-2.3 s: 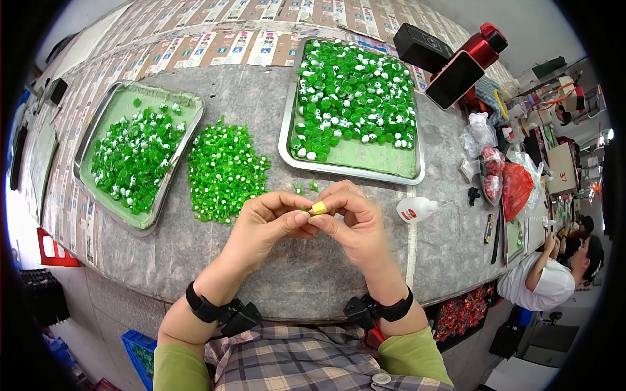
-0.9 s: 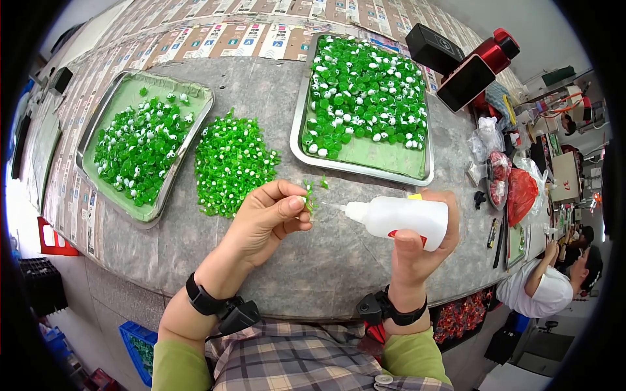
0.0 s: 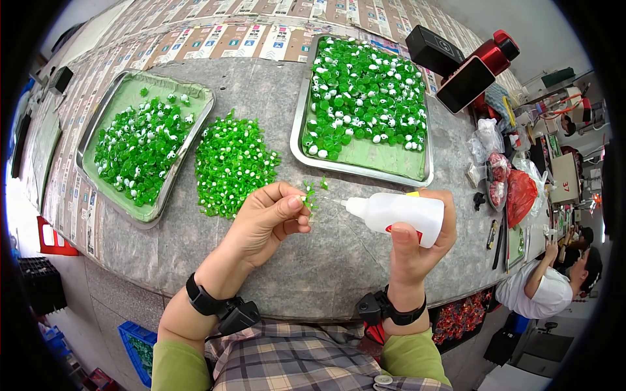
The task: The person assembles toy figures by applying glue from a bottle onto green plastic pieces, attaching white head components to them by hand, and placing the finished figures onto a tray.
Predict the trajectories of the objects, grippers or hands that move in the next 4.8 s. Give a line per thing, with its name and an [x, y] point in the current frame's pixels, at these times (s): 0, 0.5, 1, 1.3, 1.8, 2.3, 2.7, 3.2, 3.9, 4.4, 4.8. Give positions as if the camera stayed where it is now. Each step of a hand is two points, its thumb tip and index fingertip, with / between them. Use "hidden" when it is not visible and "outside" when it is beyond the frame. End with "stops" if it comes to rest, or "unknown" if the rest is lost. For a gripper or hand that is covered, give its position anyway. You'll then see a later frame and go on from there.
white glue bottle: [399, 216] [403, 218] [396, 217] [427, 191] [419, 210] stops
small green plastic piece: [306, 201] [307, 199] [306, 198] [301, 192] [301, 189] [302, 189] [310, 202] [314, 201] [317, 209] [317, 213] hidden
left hand: [295, 197]/[298, 199] [297, 197]/[299, 191] [295, 196]/[298, 188] [290, 191]/[293, 183] [289, 188]/[292, 180] [289, 190]/[292, 182] [298, 201]/[304, 194] [302, 200]/[304, 192] [311, 215]/[309, 207] [313, 218]/[307, 210] [146, 148]/[161, 135]
right hand: [384, 229]/[413, 204] [393, 230]/[418, 203] [383, 227]/[410, 202] [424, 196]/[436, 179] [441, 206]/[468, 190] [349, 144]/[355, 136] [335, 211]/[329, 193] [339, 213]/[340, 192] [335, 214]/[331, 197] [331, 213]/[323, 199] [335, 189]/[337, 180]

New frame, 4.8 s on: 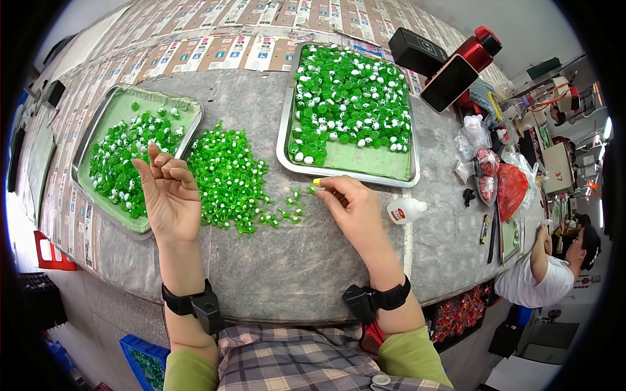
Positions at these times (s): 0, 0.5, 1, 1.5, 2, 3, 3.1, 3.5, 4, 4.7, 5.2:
white glue bottle: [405, 210] [405, 210] [405, 210] [416, 193] [389, 214] [385, 214] [383, 213] [387, 216] [397, 209] [407, 209] [407, 209]
small green plastic piece: [312, 190] [309, 206] [288, 193] [294, 202] [297, 207] [296, 203] [296, 203] [295, 202] [295, 201] [291, 194] [288, 191]
left hand: [140, 160]/[154, 148] [306, 218]/[306, 195] [279, 195]/[284, 187] [282, 202]/[287, 195] [284, 203]/[289, 199] unknown
right hand: [324, 193]/[325, 185] [321, 204]/[322, 198] [469, 208]/[477, 198] [408, 198]/[416, 177] [381, 235]/[409, 196] [370, 230]/[401, 199] [364, 228]/[398, 198] [376, 227]/[401, 203] [386, 220]/[408, 194] [420, 206]/[438, 192] [315, 139]/[333, 131]

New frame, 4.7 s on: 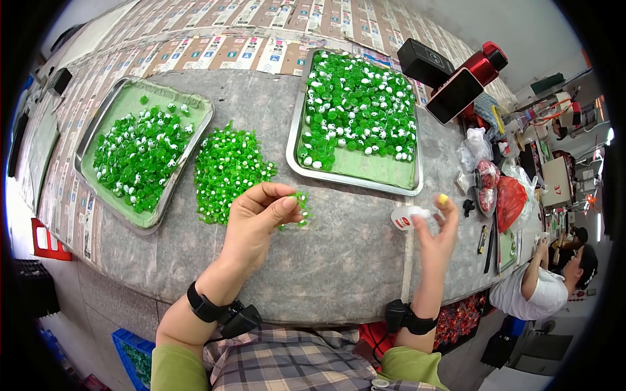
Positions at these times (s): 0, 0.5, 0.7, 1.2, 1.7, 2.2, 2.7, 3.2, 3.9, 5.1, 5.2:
small green plastic piece: [298, 197] [296, 195] [293, 195] [307, 209] [308, 211] [309, 215] [311, 212] [309, 213] [310, 218] hidden hidden
white toy head with green base: hidden hidden [327, 140] [318, 210] [318, 212] [316, 213] [326, 212] [317, 215] [316, 217] hidden hidden
left hand: [288, 199]/[289, 193] [285, 195]/[286, 189] [283, 196]/[287, 189] [298, 209]/[302, 202] [299, 211]/[301, 203] [303, 217]/[306, 209] [303, 214]/[303, 206] [303, 219]/[304, 212] [305, 223]/[304, 216] [291, 203]/[298, 194] [293, 202]/[301, 190]
right hand: [421, 214]/[439, 201] [322, 144]/[339, 137] [322, 147]/[337, 140] [322, 222]/[323, 200] [324, 221]/[319, 203] [324, 219]/[317, 203] [332, 218]/[331, 201] [324, 220]/[321, 206] [324, 216]/[315, 205] [358, 211]/[360, 201] [462, 220]/[476, 207]

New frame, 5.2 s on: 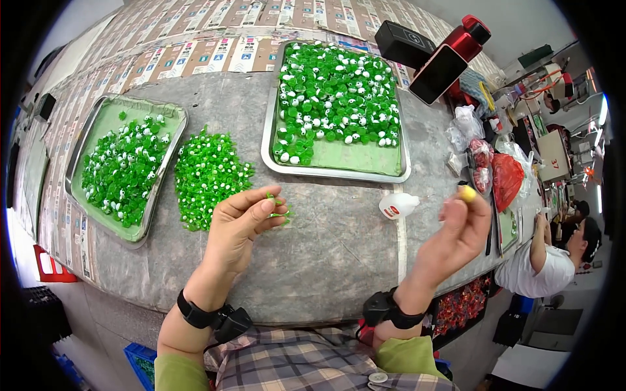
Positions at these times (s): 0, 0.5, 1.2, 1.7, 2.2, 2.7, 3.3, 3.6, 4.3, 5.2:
white glue bottle: [397, 205] [399, 187] [364, 214] [357, 216] [365, 212] [366, 215] [406, 174] [402, 198] [398, 204] [398, 204]
small green plastic piece: [273, 199] [278, 206] [282, 209] [283, 209] [284, 209] [282, 209] [277, 206] [274, 202] [265, 192] [288, 208]
left hand: [267, 201]/[275, 188] [271, 208]/[276, 197] [270, 210]/[274, 204] unknown
right hand: [450, 204]/[464, 189] [388, 199]/[396, 177] [370, 235]/[382, 198] [340, 238]/[374, 201] [352, 232]/[381, 194] [367, 231]/[381, 199] [403, 179]/[414, 160] [395, 202]/[404, 185] [281, 152]/[281, 141] [310, 215]/[307, 194]

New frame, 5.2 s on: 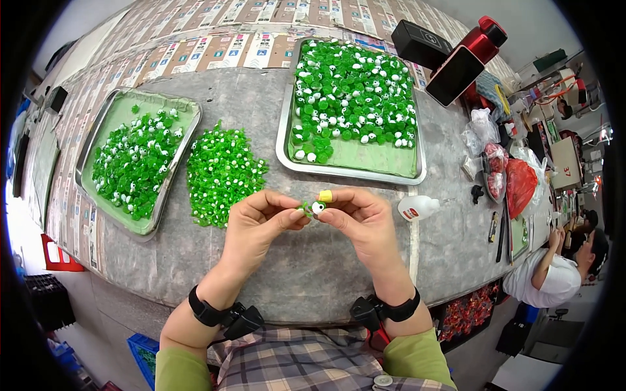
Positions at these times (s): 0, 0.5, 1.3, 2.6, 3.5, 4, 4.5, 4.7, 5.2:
white glue bottle: [417, 207] [417, 207] [417, 207] [417, 207] [426, 198] [396, 217] [381, 222] [377, 222] [388, 218]
left hand: [295, 211]/[297, 204] [299, 220]/[299, 215] [303, 225]/[300, 217] [295, 206]/[301, 206] [296, 208]/[297, 203] [287, 208]/[292, 205] stops
right hand: [327, 216]/[325, 194] [321, 219]/[316, 206] [319, 216]/[311, 207] [319, 213]/[327, 208] [409, 207]/[422, 187] [383, 236]/[414, 197] [366, 241]/[395, 204] [365, 241]/[394, 202] [370, 233]/[403, 203]

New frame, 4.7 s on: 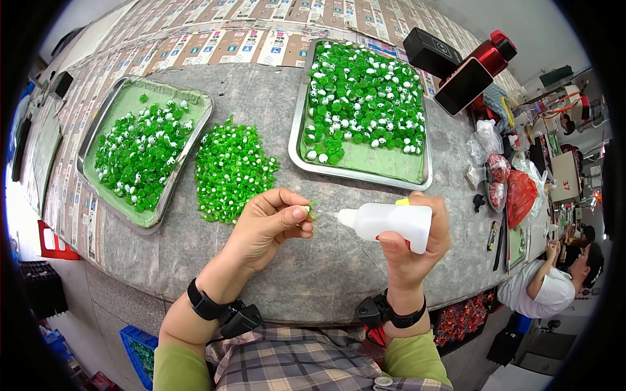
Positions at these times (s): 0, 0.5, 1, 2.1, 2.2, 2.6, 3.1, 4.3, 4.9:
white glue bottle: [388, 225] [399, 221] [394, 224] [427, 212] stops
small green plastic piece: [311, 209] [310, 208] [307, 206] [297, 198] [300, 197] [300, 199] [314, 219] [308, 210] [312, 216]
white toy head with green base: hidden hidden hidden hidden hidden [347, 166] [322, 220] [322, 211] [319, 214]
left hand: [299, 208]/[303, 205] [298, 207]/[302, 207] [299, 205]/[300, 196] [289, 198]/[292, 190] [292, 196]/[295, 189] [291, 200]/[296, 193] [308, 217]/[311, 211] [301, 211]/[302, 204] [306, 219]/[306, 213]
right hand: [382, 242]/[407, 206] [385, 235]/[414, 207] [387, 237]/[408, 208] [381, 177]/[385, 162] [358, 161]/[357, 149] [349, 176]/[350, 162] [333, 215]/[327, 209] [330, 220]/[329, 203] [329, 216]/[318, 200]

